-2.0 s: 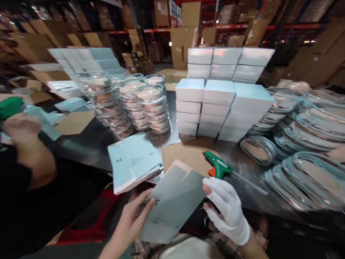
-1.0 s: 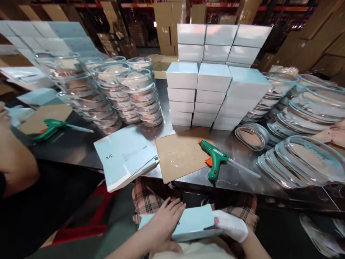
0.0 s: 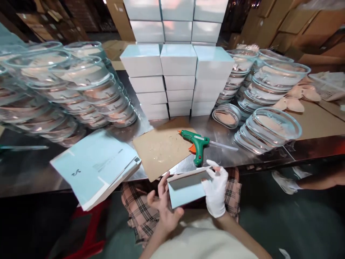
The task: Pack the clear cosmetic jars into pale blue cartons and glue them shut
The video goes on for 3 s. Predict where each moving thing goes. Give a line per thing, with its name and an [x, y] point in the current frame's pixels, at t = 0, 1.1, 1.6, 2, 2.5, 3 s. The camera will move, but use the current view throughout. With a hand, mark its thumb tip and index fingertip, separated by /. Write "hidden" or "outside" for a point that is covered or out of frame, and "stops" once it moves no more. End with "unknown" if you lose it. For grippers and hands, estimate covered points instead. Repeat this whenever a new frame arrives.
pale blue carton: [189, 189] [179, 183] [179, 183] [177, 185] [174, 187] [179, 193]
green hot glue gun: [196, 143] [210, 161] [203, 151] [199, 145] [195, 139] [195, 138]
right hand: [202, 177]/[209, 165] [202, 171]/[205, 177] unknown

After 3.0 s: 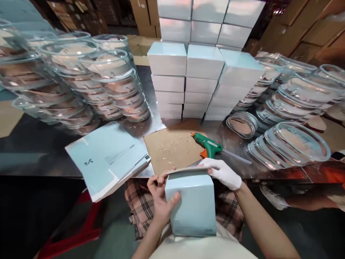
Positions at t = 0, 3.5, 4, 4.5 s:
pale blue carton: [191, 203] [198, 176] [184, 166] [178, 169]
clear oval cosmetic jar: [301, 142] outside [183, 160] hidden
left hand: [176, 190]/[166, 177] [192, 184]/[171, 160] [166, 186]/[161, 158] [163, 183]/[153, 166]
right hand: [206, 173]/[196, 169] outside/[333, 124] [238, 179]/[222, 151] [192, 161]/[199, 151]

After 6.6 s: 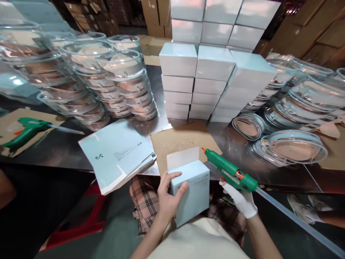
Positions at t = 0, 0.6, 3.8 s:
pale blue carton: [190, 190] [191, 192] [265, 48]
pale blue carton: [116, 153] [116, 153] [172, 178]
green hot glue gun: [231, 173] [218, 146] [218, 146]
left hand: [185, 181]/[181, 175] [183, 184]/[179, 177] [155, 185]/[153, 176]
right hand: [222, 176]/[220, 174] [211, 158]/[210, 153] [209, 174]/[207, 164]

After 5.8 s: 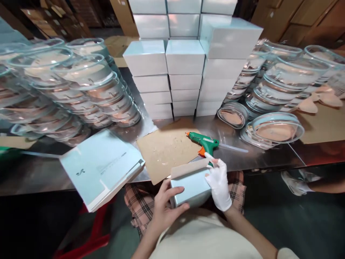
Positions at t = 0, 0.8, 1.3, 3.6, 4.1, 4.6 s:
pale blue carton: [191, 185] [183, 186] [186, 187] [171, 183] [160, 161] [154, 148]
green hot glue gun: [204, 142] [202, 169] [201, 183] [208, 156] stops
clear oval cosmetic jar: [233, 116] [233, 116] [233, 116] [233, 116] [242, 113] [217, 142]
left hand: [181, 203]/[177, 189] [176, 178]/[173, 173] [182, 181]/[178, 175] [162, 192]/[154, 167] unknown

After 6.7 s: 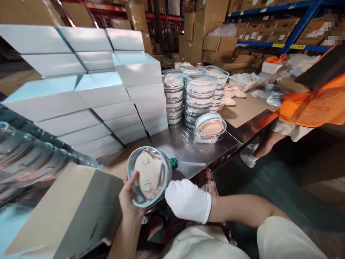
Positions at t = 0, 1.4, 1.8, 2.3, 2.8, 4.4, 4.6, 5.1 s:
pale blue carton: [67, 212] [84, 233] [105, 220] [82, 234] outside [94, 201] [93, 203] [73, 220]
clear oval cosmetic jar: hidden outside outside [34, 218] hidden hidden hidden [55, 230]
right hand: [170, 181]/[173, 184] [51, 206]/[4, 164] [83, 235]/[57, 209] [91, 196]/[57, 175] unknown

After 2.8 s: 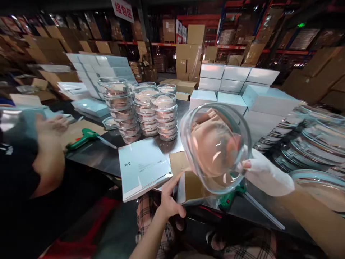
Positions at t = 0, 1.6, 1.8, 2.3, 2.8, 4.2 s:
pale blue carton: [194, 190] [196, 174] [196, 175] [202, 179] [209, 186] [189, 206]
green hot glue gun: [232, 196] [232, 196] [232, 196] [232, 196] [232, 196] [227, 184]
clear oval cosmetic jar: hidden hidden hidden [197, 173] [204, 185] hidden
left hand: [183, 220]/[184, 173] [185, 186]/[179, 163] [186, 188]/[180, 164] [198, 197]/[171, 173] [188, 201]/[185, 182] [174, 210]/[168, 204]

